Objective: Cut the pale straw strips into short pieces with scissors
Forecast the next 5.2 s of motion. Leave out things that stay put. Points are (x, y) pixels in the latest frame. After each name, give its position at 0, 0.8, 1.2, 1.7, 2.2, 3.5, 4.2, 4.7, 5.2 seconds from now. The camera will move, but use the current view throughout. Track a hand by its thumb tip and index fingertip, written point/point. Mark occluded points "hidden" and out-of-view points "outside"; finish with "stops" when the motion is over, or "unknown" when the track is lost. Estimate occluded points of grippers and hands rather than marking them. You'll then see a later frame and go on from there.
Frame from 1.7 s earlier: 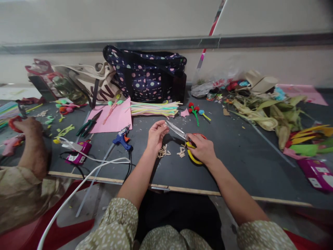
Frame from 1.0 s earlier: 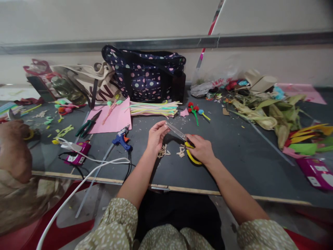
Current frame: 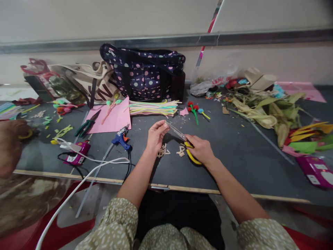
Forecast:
scissors with red and yellow handles: (186, 140) (190, 136) (187, 140) (187, 140) (187, 140) (190, 138) (189, 137) (195, 133) (196, 134)
left hand: (168, 125)/(165, 122) (165, 125)/(163, 120) (166, 125)/(165, 121) (168, 126)/(166, 122) (168, 126)/(166, 123) (167, 125)/(165, 122) (166, 125)/(164, 122) (160, 123)/(160, 123) (173, 135)/(174, 130)
right hand: (188, 143)/(184, 138) (192, 142)/(189, 134) (189, 145)/(185, 137) (189, 145)/(185, 137) (189, 145)/(185, 138) (191, 144)/(188, 136) (191, 143)/(188, 135) (196, 140)/(194, 131) (197, 139)/(195, 130)

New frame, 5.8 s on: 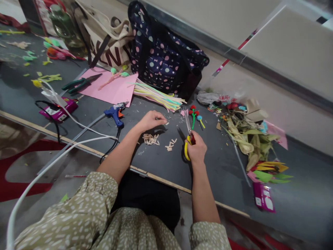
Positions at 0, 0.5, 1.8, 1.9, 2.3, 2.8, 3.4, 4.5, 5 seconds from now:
scissors with red and yellow handles: (189, 135) (191, 136) (145, 100) (145, 100) (146, 99) (145, 98) (144, 98) (149, 100) (149, 101)
left hand: (166, 123)/(167, 124) (174, 123)/(170, 129) (135, 93)/(144, 97) (134, 93)/(144, 97) (133, 92)/(144, 97) (133, 92)/(145, 96) (133, 92)/(143, 97) (139, 93)/(145, 96) (141, 94)/(145, 98)
right hand: (188, 141)/(189, 132) (187, 139)/(191, 131) (167, 127)/(165, 126) (163, 125)/(161, 121) (173, 125)/(167, 116) (179, 127)/(173, 116) (173, 123)/(165, 115) (173, 124)/(166, 119) (162, 120)/(163, 120)

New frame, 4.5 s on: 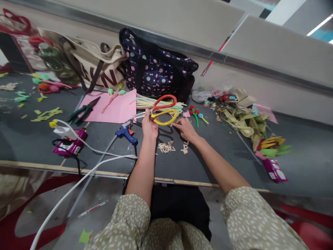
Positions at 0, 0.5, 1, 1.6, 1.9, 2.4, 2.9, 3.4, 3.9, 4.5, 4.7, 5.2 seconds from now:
scissors with red and yellow handles: (157, 112) (157, 113) (166, 120) (169, 120) (171, 120) (172, 120) (176, 122) (188, 132) (215, 142) (225, 154) (224, 155) (226, 157)
left hand: (147, 108)/(152, 109) (148, 108)/(152, 110) (162, 113)/(163, 119) (165, 114)/(165, 121) (166, 115)/(167, 122) (167, 115)/(166, 122) (172, 114)/(172, 123) (183, 119)/(180, 131) (169, 136)/(166, 138) (158, 156)/(159, 144) (161, 152)/(162, 144) (168, 145)/(176, 140)
right hand: (180, 127)/(172, 124) (169, 126)/(169, 126) (202, 124)/(200, 128) (220, 108)/(218, 108) (218, 102)/(216, 100) (211, 110)/(209, 110) (219, 113)/(215, 116) (194, 139)/(192, 127) (212, 149)/(209, 143) (221, 157)/(217, 152) (222, 157)/(217, 153) (223, 160)/(218, 154)

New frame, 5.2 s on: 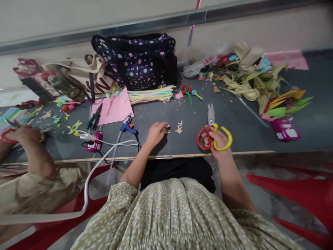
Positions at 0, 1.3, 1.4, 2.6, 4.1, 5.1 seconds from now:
scissors with red and yellow handles: (213, 130) (209, 126) (207, 122) (181, 115) stops
short pale straw strip: hidden (176, 115) (173, 113) (161, 105) stops
left hand: (161, 130)/(169, 124) (175, 116)/(175, 117) (172, 113)/(172, 115) (162, 107)/(162, 107) stops
right hand: (209, 132)/(207, 128) (203, 130)/(204, 120) (201, 128)/(202, 116) (182, 118)/(179, 109) (181, 118)/(177, 111) (181, 118)/(178, 112)

